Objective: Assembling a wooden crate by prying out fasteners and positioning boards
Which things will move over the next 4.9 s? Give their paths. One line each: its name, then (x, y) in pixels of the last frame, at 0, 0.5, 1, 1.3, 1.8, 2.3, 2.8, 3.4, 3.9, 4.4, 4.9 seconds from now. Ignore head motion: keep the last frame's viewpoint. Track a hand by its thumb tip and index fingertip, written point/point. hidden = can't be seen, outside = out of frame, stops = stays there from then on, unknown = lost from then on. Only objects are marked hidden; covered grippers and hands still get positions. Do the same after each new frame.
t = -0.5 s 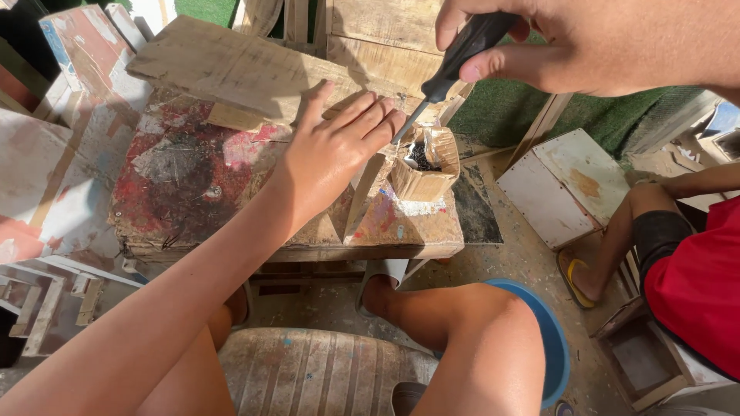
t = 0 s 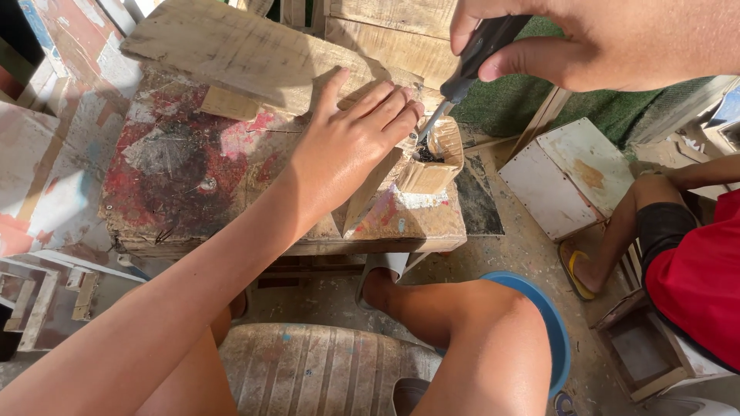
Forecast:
black-handled screwdriver: (465, 72) (420, 43) (386, 22) (378, 23) (360, 44) (365, 43) (373, 38) (358, 34) (376, 29) outside outside
long wooden plank: (275, 64) (264, 72) (260, 73) (275, 80) (259, 68) (282, 101) (294, 123) (281, 119) (270, 110) (236, 109) (246, 107)
short angled wooden board: (376, 187) (376, 187) (386, 174) (390, 170) (399, 170) (408, 172) (417, 176) (401, 180) (401, 177) (375, 184) (374, 180)
left hand: (378, 129)/(416, 106) (349, 147)/(404, 105) (377, 148)/(411, 115) (367, 140)/(408, 112) (373, 141)/(411, 113) (375, 146)/(421, 112) (345, 181)/(408, 66) (329, 180)/(381, 88) (310, 180)/(375, 84) (288, 181)/(339, 93) (292, 173)/(367, 77)

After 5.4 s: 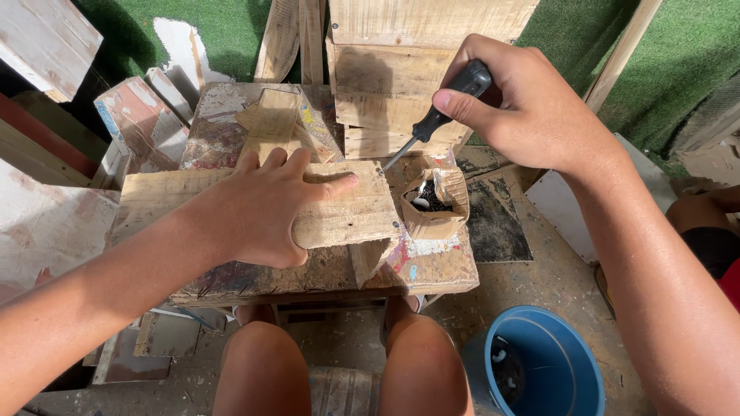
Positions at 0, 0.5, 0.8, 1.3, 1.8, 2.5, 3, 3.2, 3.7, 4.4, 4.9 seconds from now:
black-handled screwdriver: (439, 113) (433, 113) (433, 114) (414, 113) (404, 112) (405, 114) (417, 111) (419, 120) (410, 120) (402, 119) (401, 120)
left hand: (301, 259)/(359, 175) (301, 256)/(362, 173) (302, 254)/(361, 171) (303, 257)/(357, 170) (296, 258)/(351, 170) (296, 253)/(363, 171) (299, 248)/(370, 175) (296, 243)/(367, 170) (297, 259)/(361, 173) (293, 268)/(348, 176) (300, 252)/(365, 173)
right hand: (434, 100)/(452, 101) (425, 101)/(441, 97) (425, 105)/(439, 100) (418, 108)/(408, 78) (392, 98)/(430, 69) (409, 111)/(408, 87) (418, 110)/(436, 82) (406, 115)/(441, 84) (422, 125)/(416, 98) (421, 127)/(408, 96) (402, 126)/(418, 105)

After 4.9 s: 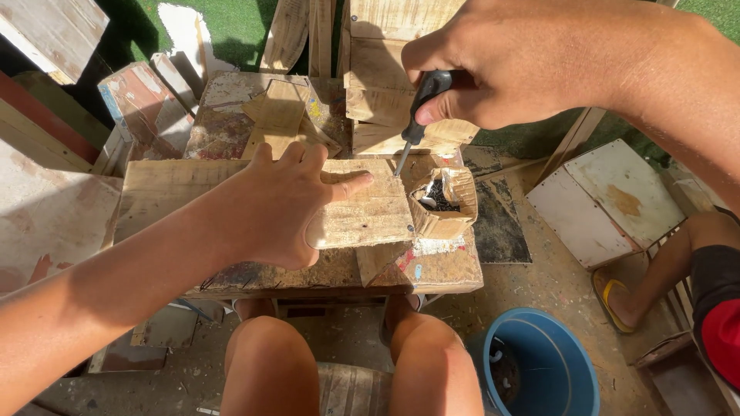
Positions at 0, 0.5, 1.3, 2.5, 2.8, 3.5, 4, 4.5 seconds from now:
black-handled screwdriver: (419, 118) (442, 118) (462, 98) (439, 190) (436, 197) (439, 181) (446, 179) (445, 194)
long wooden plank: (264, 206) (289, 215) (251, 210) (253, 206) (254, 206) (259, 207) stops
left hand: (307, 249)/(376, 171) (326, 263)/(399, 183) (299, 264)/(350, 173) (298, 259)/(354, 172) (298, 260)/(343, 177) (299, 255)/(366, 171) (303, 252)/(373, 170) (306, 248)/(370, 170)
right hand: (421, 124)/(437, 103) (443, 116)/(439, 98) (494, 46)/(489, 52) (459, 174)/(445, 152) (452, 182)/(431, 179) (446, 182)/(459, 124) (435, 191)/(498, 164) (445, 184)/(463, 162)

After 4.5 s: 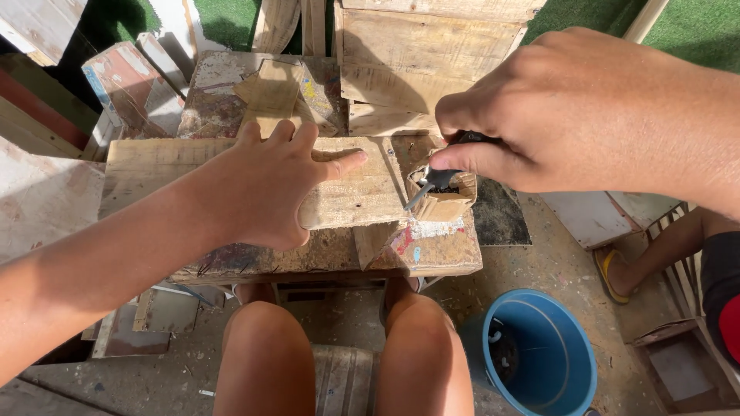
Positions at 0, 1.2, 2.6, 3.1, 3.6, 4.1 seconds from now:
black-handled screwdriver: (442, 171) (446, 146) (433, 280) (421, 304) (413, 361) (412, 360)
long wooden plank: (252, 185) (242, 184) (273, 314) (351, 410) outside outside
short angled wooden board: (373, 240) (369, 241) (390, 208) (345, 279) (337, 306) (330, 306)
left hand: (300, 230)/(365, 149) (301, 239)/(366, 153) (351, 321)/(339, 217) (400, 415)/(320, 315) outside/(283, 366) (307, 343)/(319, 319)
right hand: (442, 160)/(461, 137) (447, 89)/(460, 134) (402, 249)/(401, 275) (392, 291)/(370, 282) (398, 338)/(376, 313) (396, 335)/(374, 315)

